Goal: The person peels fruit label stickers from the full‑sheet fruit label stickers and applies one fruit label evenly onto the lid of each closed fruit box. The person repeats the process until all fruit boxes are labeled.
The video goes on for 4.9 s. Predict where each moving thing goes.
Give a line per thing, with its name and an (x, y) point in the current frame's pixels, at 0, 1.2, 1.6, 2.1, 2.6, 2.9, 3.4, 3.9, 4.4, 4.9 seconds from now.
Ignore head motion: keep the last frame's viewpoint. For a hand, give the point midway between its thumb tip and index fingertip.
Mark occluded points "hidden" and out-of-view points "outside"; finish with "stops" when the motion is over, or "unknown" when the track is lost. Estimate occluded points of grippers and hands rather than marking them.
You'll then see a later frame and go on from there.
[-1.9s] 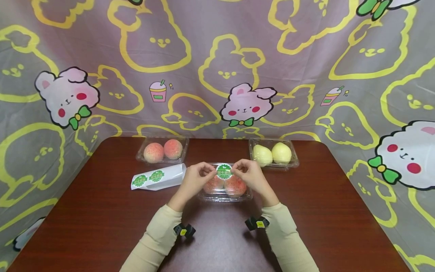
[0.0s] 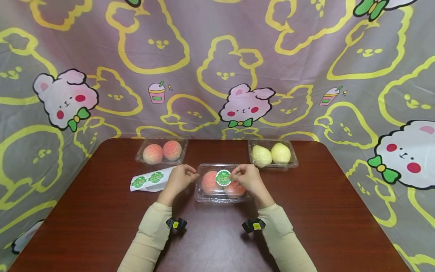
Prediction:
right hand: (231, 178) (231, 177) (231, 177) (230, 177) (230, 177) (229, 177) (228, 177) (226, 178) (219, 186) (220, 186)

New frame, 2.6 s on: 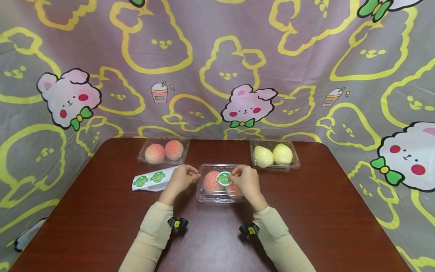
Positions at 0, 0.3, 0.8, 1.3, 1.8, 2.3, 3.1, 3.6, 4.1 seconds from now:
right hand: (232, 177) (231, 177) (230, 177) (227, 178) (221, 186) (222, 186) (225, 186) (224, 189) (228, 189)

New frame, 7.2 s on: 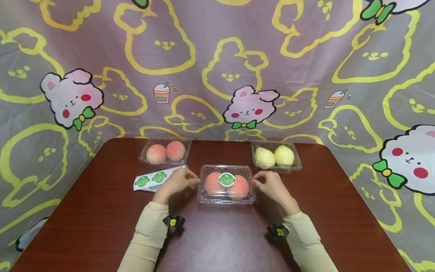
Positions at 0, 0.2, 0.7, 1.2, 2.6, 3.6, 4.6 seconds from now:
clear plastic box of two peaches: (226, 185) (226, 185) (226, 185) (225, 182) (224, 176) (223, 170) (222, 161)
left hand: (198, 182) (198, 184) (199, 186) (198, 184) (197, 188) (197, 180) (198, 169)
right hand: (254, 181) (255, 183) (255, 189) (253, 185) (253, 189) (250, 181) (246, 170)

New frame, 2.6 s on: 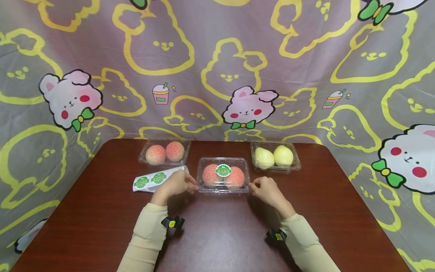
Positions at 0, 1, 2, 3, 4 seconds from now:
clear plastic box of two peaches: (223, 176) (222, 170) (222, 161) (221, 154) (221, 154)
left hand: (196, 188) (196, 180) (197, 170) (201, 167) (199, 167)
right hand: (252, 189) (249, 181) (245, 171) (241, 164) (245, 166)

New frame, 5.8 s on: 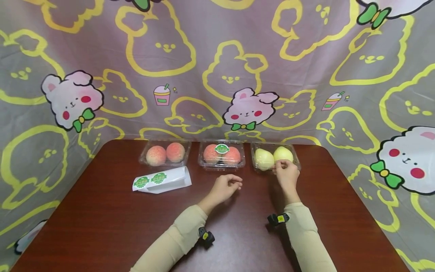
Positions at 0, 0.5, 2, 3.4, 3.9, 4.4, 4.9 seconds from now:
clear plastic box of two yellow pears: (275, 157) (275, 157) (275, 157) (276, 161) (276, 166) stops
left hand: (240, 183) (249, 180) (256, 170) (257, 173) (258, 179) (255, 176) (255, 175)
right hand: (277, 162) (288, 163) (303, 169) (302, 172) (303, 177) (302, 175) (301, 172)

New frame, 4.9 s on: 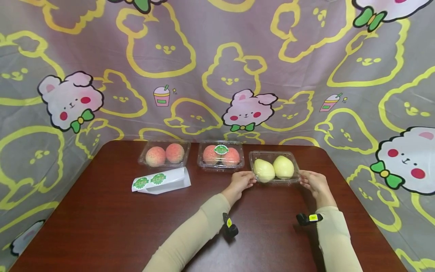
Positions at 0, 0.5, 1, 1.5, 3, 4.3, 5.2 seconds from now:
clear plastic box of two yellow pears: (275, 168) (275, 170) (275, 175) (276, 178) (272, 183) (264, 187) (257, 188)
left hand: (254, 175) (255, 179) (255, 185) (255, 183) (250, 188) (240, 193) (232, 194)
right hand: (300, 172) (300, 175) (299, 180) (300, 181) (297, 186) (290, 191) (283, 192)

